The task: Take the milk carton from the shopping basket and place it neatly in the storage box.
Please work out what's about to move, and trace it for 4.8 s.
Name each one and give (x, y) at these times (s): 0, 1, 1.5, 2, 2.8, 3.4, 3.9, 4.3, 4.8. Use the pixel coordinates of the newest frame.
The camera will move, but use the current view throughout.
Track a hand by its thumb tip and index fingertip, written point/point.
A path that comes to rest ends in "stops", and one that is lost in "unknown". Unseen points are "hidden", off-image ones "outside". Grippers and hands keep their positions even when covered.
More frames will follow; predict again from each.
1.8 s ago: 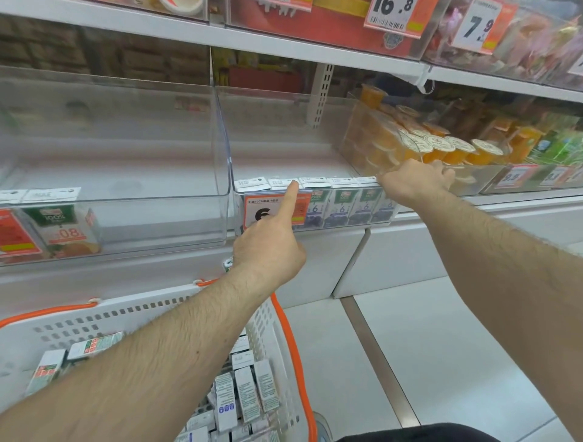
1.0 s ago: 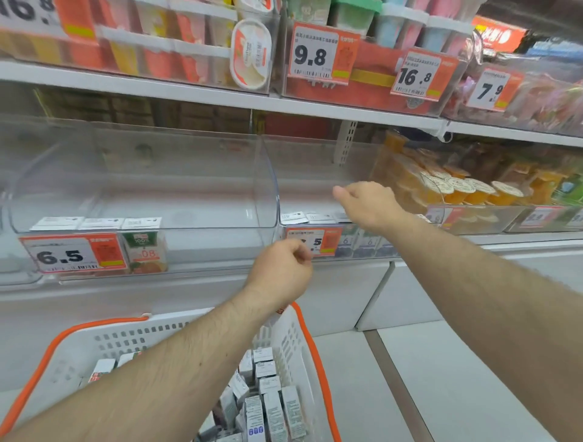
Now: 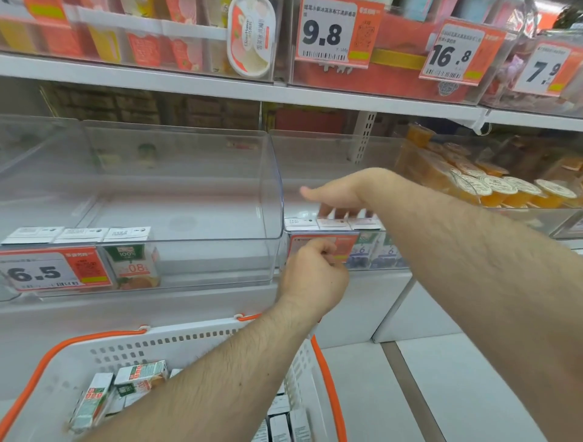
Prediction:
orange juice carton: hidden (322, 324) (256, 307) (173, 327) (88, 277) (180, 195) (176, 255) (171, 255) (153, 254)
left hand: (330, 259)/(342, 249) (339, 263)/(345, 270) (226, 244)/(250, 267) (149, 380)/(165, 274) (110, 312)/(70, 262) (119, 293)/(99, 274) (134, 288)/(117, 268) (132, 289)/(116, 265) (118, 398)/(123, 386)
right hand: (303, 191)/(326, 222) (380, 175)/(395, 211) (230, 372)/(247, 310) (160, 371)/(170, 335) (63, 335)/(78, 245) (172, 203)/(167, 181) (179, 235)/(161, 250) (166, 231)/(159, 247) (181, 355)/(174, 359)

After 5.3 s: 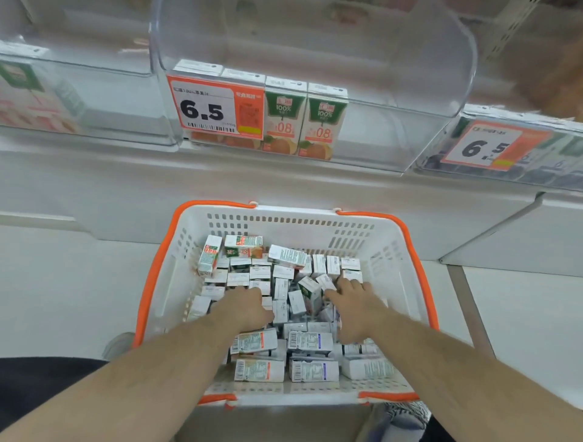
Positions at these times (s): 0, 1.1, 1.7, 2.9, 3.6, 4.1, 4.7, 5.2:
orange juice carton: hidden (205, 221) (135, 240) (330, 217) (377, 204) (375, 191) (303, 187) outside
purple grape juice carton: (310, 342) (298, 257) (240, 156) (390, 141) (491, 93) (475, 104) (466, 100) (466, 100)
left hand: (271, 314)/(258, 302) (227, 183)/(223, 202) (220, 198)/(231, 141) (381, 168)/(375, 132) (389, 165)/(401, 80) (385, 140)/(393, 75) (288, 86)/(312, 104) (242, 96)/(263, 109)
right hand: (341, 336)/(328, 289) (314, 275)/(315, 266) (246, 175)/(247, 135) (406, 118)/(396, 137) (459, 97)/(488, 89) (462, 95)/(453, 109) (318, 131)/(314, 112) (399, 31)/outside

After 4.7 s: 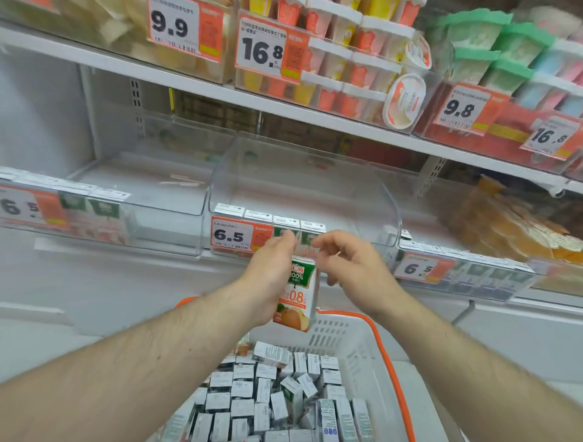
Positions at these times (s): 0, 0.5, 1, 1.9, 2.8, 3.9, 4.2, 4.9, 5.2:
orange juice carton: (297, 294) (340, 198) (335, 244) stops
orange juice carton: outside outside outside outside hidden (211, 348) (186, 337) (159, 334) (137, 327)
purple grape juice carton: (328, 420) (328, 420) (328, 420) (328, 420) hidden (287, 303) (262, 280) (240, 273) (228, 271)
left hand: (289, 230)/(302, 239) (260, 234)/(271, 240) (278, 243)/(286, 244) (284, 303)/(288, 302) outside/(262, 432) (281, 314)/(282, 287) (256, 301)/(268, 272) (236, 291)/(247, 260) (218, 268)/(228, 247)
right hand: (309, 263)/(306, 250) (351, 209)/(343, 186) (356, 233)/(347, 241) (295, 315)/(291, 297) (312, 438)/(309, 402) (295, 261)/(262, 295) (309, 237)/(282, 240) (240, 297)/(244, 229) (235, 267)/(239, 233)

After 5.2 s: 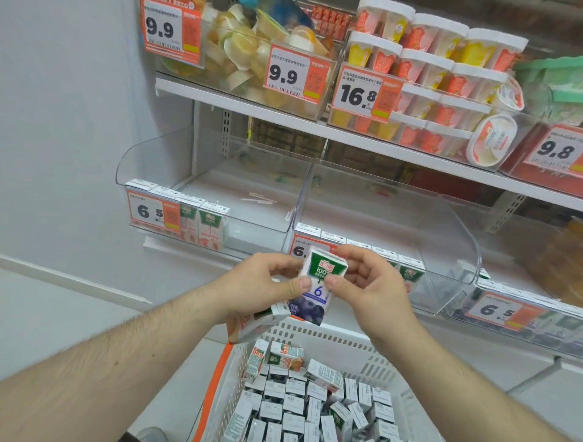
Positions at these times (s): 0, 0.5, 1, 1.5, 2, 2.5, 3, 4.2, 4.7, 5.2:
orange juice carton: (257, 323) (220, 298) (208, 300) (242, 291) (374, 314) (431, 334) (426, 325) (418, 297) (455, 255) (436, 261)
purple grape juice carton: (317, 286) (285, 254) (258, 248) (293, 255) (437, 277) (505, 268) (492, 277) (502, 278) stops
left hand: (314, 282)/(319, 265) (273, 255)/(277, 264) (240, 254)/(259, 259) (271, 246)/(290, 244) (400, 274)/(407, 254) (443, 300)/(444, 260) (433, 283)/(432, 259) (414, 318)/(408, 285) (403, 288)/(399, 240) (361, 297)/(367, 243)
right hand: (323, 283)/(331, 254) (305, 248)/(299, 251) (261, 261)/(278, 226) (296, 234)/(294, 246) (454, 265)/(446, 247) (513, 262)/(512, 245) (495, 268)/(500, 286) (415, 316)/(425, 291) (460, 251)/(463, 233) (441, 250)/(441, 253)

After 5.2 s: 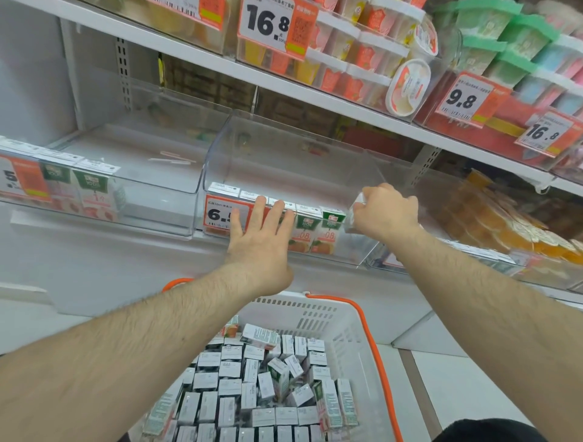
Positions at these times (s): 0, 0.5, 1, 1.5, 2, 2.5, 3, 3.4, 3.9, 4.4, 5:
orange juice carton: (357, 215) (354, 244) (351, 240) stops
pink peach juice carton: (331, 403) (331, 403) (331, 403) (331, 403) (331, 403) (331, 403) (320, 396) (310, 397) (319, 335) (293, 296) (217, 250)
pink peach juice carton: (261, 335) (261, 335) (261, 335) (261, 335) (261, 335) (261, 335) (267, 342) (261, 343) (251, 302) (219, 287) (157, 308)
left hand: (285, 258)/(289, 201) (286, 260)/(289, 202) (286, 259)/(289, 200) (290, 256)/(292, 204) (278, 317)/(287, 279) (253, 347)/(259, 323) (245, 341)/(259, 322) (258, 344)/(260, 323) (275, 279)/(269, 272) (239, 244)/(242, 264) (211, 267)/(220, 254)
right hand: (362, 204)/(363, 207) (333, 194)/(351, 225) (328, 242)/(322, 234) (324, 235)/(321, 213) (315, 312)/(313, 311) (324, 376)/(332, 382) (319, 401)/(328, 379) (319, 411)/(310, 384) (309, 336)/(314, 299) (288, 290)/(303, 258) (230, 242)/(244, 214)

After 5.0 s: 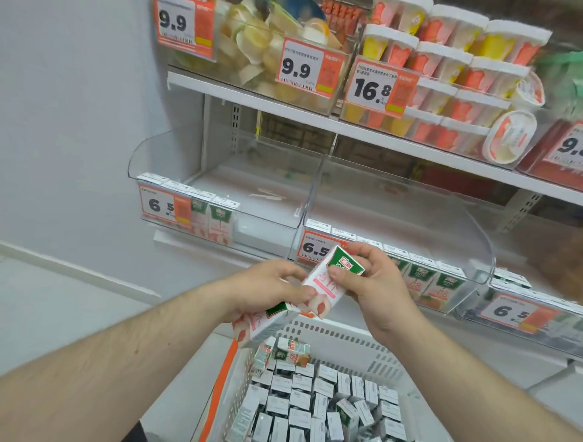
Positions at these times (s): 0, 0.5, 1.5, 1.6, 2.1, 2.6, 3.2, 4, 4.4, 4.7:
pink peach juice carton: (330, 281) (269, 206) (246, 226) stops
pink peach juice carton: (265, 324) (214, 277) (227, 270) (228, 263) (247, 254) (276, 232) (279, 214) (273, 239) stops
left hand: (313, 294)/(318, 283) (244, 233)/(243, 225) (225, 210)/(237, 220) (214, 201)/(236, 211) (227, 191)/(249, 204) (271, 250)/(274, 225) (239, 215)/(247, 227) (244, 217)/(252, 225) (288, 291)/(291, 288) (295, 374)/(295, 376)
right hand: (328, 274)/(340, 250) (276, 204)/(272, 180) (261, 204)/(247, 206) (267, 185)/(249, 179) (236, 255)/(250, 212) (264, 227)/(272, 200) (270, 187)/(274, 192) (247, 183)/(257, 191) (312, 269)/(311, 284) (319, 375)/(321, 388)

